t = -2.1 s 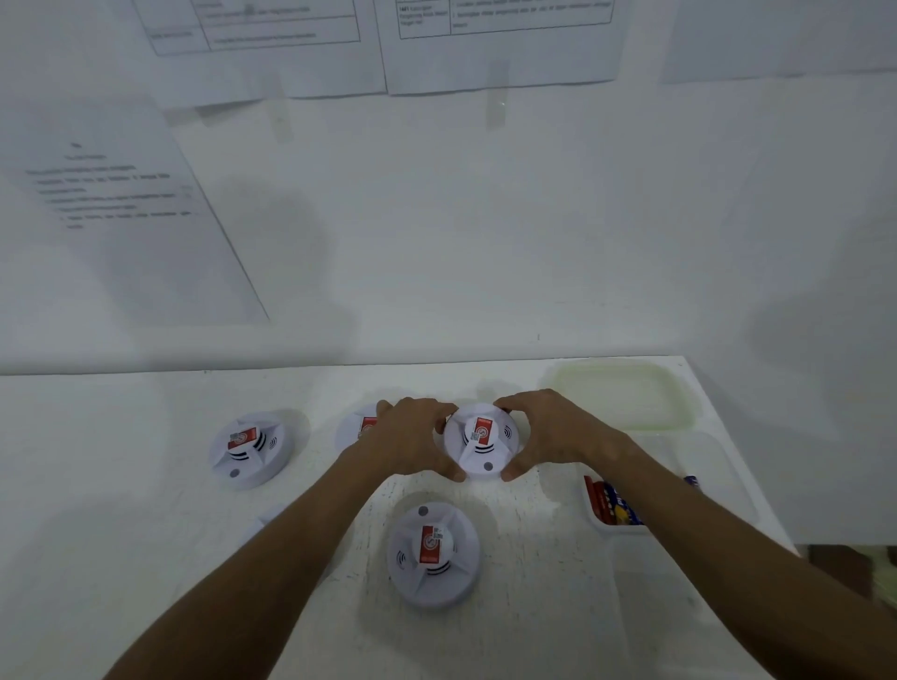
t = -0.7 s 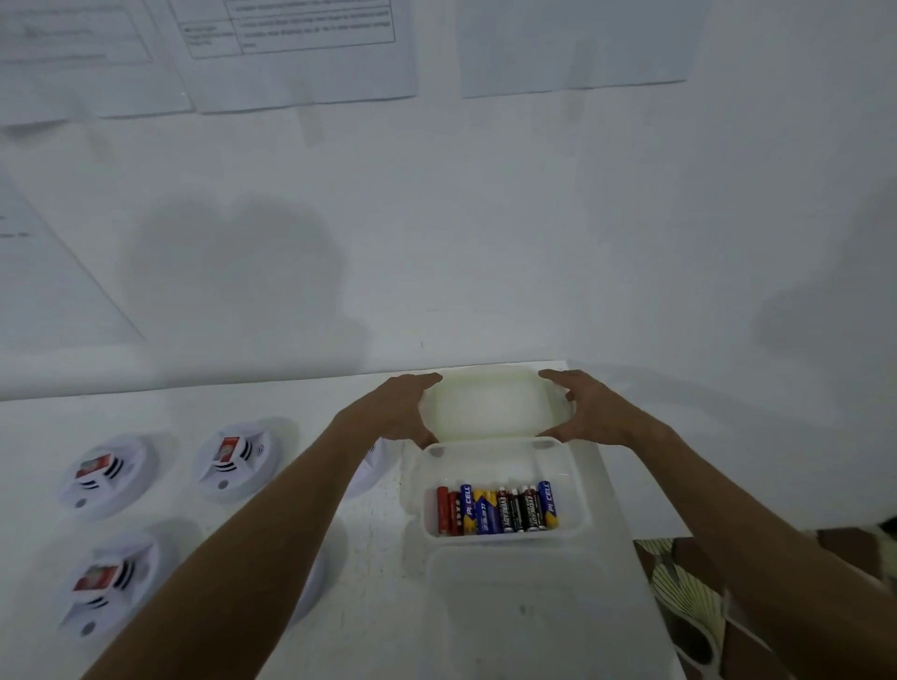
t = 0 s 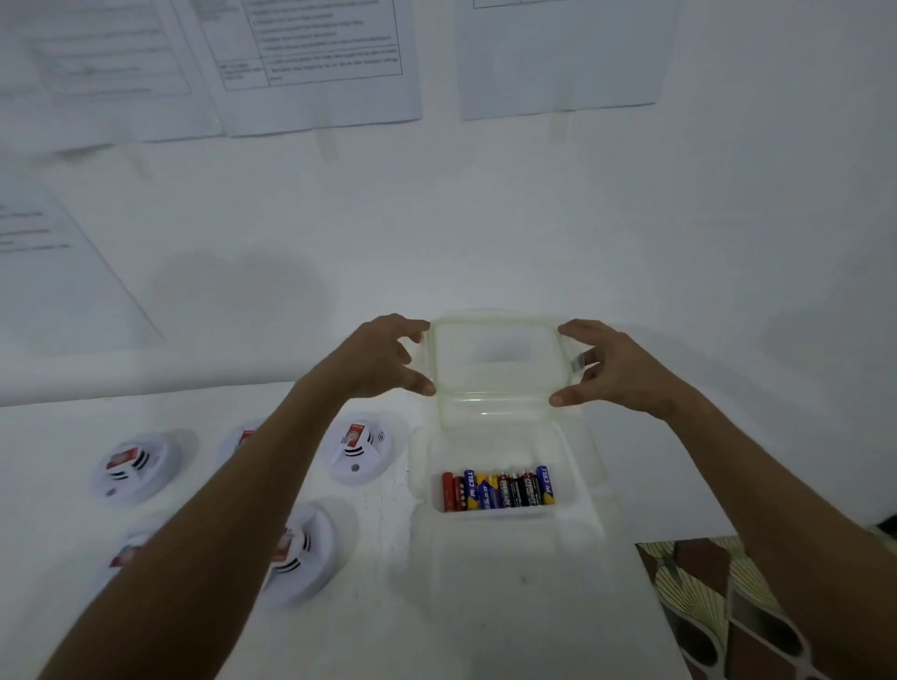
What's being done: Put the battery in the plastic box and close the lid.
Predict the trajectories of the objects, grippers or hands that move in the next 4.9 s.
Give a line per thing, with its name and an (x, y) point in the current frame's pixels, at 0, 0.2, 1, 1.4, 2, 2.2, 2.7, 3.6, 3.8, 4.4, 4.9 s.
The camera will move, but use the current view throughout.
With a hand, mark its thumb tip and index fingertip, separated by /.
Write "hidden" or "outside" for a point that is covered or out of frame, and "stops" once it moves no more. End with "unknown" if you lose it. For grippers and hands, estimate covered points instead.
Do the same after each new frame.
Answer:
translucent green-rimmed lid: (499, 358) (505, 438) (524, 579) (524, 597) (521, 598) (523, 597) (529, 591) (538, 600) (536, 597) (528, 602) (528, 602)
empty clear plastic box: (507, 568) (507, 568) (507, 568) (507, 568) (507, 568) (507, 568) (507, 568) (537, 605) (535, 601) (525, 606) (525, 606)
left hand: (435, 391)/(430, 326) (434, 487)/(426, 403) (443, 661)/(438, 538) outside/(455, 578) (442, 639)/(437, 578) (441, 639)/(455, 601) outside/(455, 549) outside/(506, 542) outside/(499, 531) (448, 420)/(438, 381) (460, 405)/(432, 377)
right hand: (551, 402)/(551, 332) (577, 501)/(568, 403) outside/(596, 558) outside/(598, 555) (612, 675)/(605, 574) (614, 669)/(600, 568) outside/(581, 521) outside/(555, 534) outside/(562, 525) (549, 425)/(552, 377) (538, 413)/(542, 369)

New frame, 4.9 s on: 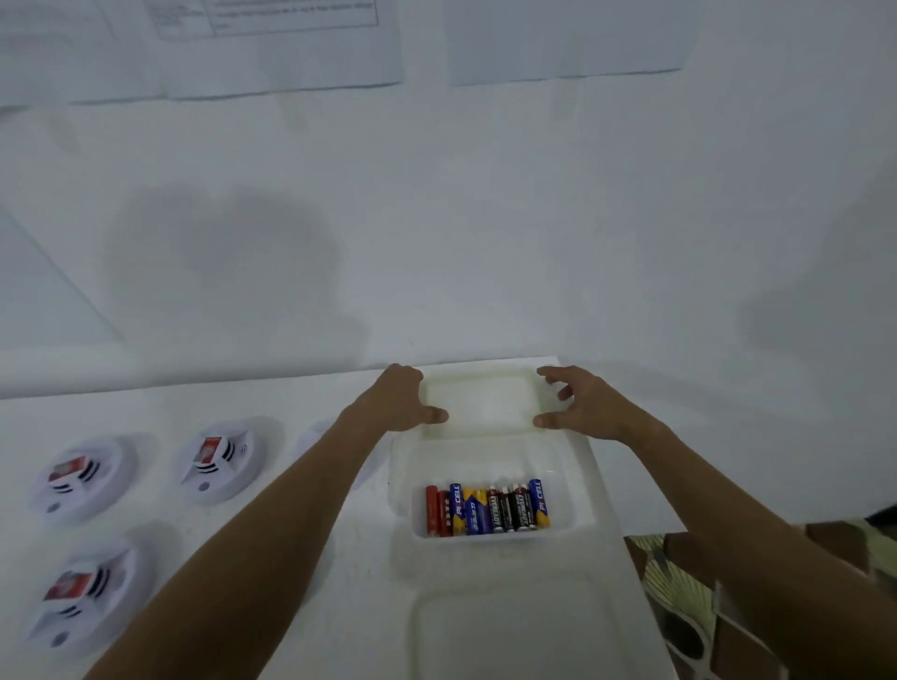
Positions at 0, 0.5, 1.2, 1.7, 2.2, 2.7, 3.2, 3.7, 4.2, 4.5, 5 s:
translucent green-rimmed lid: (519, 638) (519, 638) (519, 638) (519, 638) (519, 638) (519, 638) (519, 638) (519, 638) (519, 638) (519, 638) (511, 607)
translucent green-rimmed lid: (488, 401) (486, 399) (485, 457) (496, 504) (499, 520) (492, 536) (489, 526) (501, 507) (504, 506) (497, 630) (497, 630)
empty clear plastic box: (516, 641) (516, 641) (516, 641) (516, 641) (516, 641) (516, 641) (516, 641) (516, 641) (516, 641) (516, 641) (511, 614)
left hand: (448, 411)/(418, 379) (442, 397)/(422, 378) (443, 487)/(434, 435) (453, 513)/(434, 461) (448, 514)/(414, 471) (441, 521)/(411, 512) (453, 526)/(420, 449) (464, 534)/(453, 415) (459, 533)/(451, 417) (463, 591)/(425, 452) outside/(415, 579)
right hand: (533, 421)/(539, 371) (527, 416)/(531, 367) (550, 500)/(534, 398) (545, 533)/(539, 437) (555, 527)/(558, 444) (555, 522)/(556, 469) (547, 544)/(552, 436) (533, 542)/(521, 416) (531, 534)/(521, 414) (577, 567)/(576, 457) outside/(589, 567)

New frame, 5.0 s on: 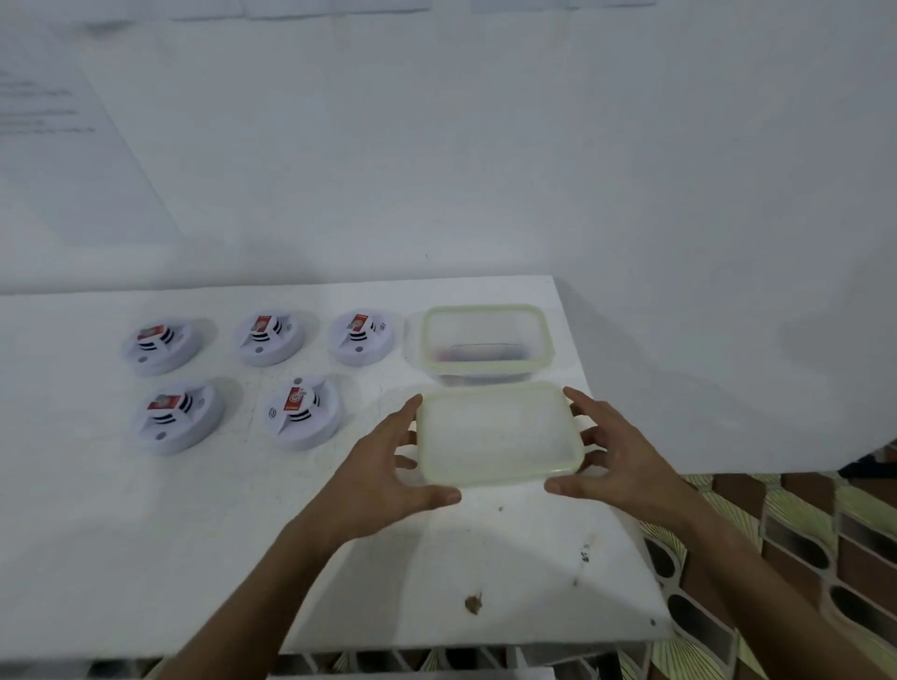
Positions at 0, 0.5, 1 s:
translucent green-rimmed lid: (499, 433) (500, 401) (491, 372)
empty clear plastic box: (499, 442) (500, 409) (492, 381)
left hand: (464, 495)/(428, 392) (465, 453)/(436, 366) (461, 418)/(439, 347)
right hand: (548, 490)/(559, 391) (543, 450)/(559, 368) (525, 418)/(550, 344)

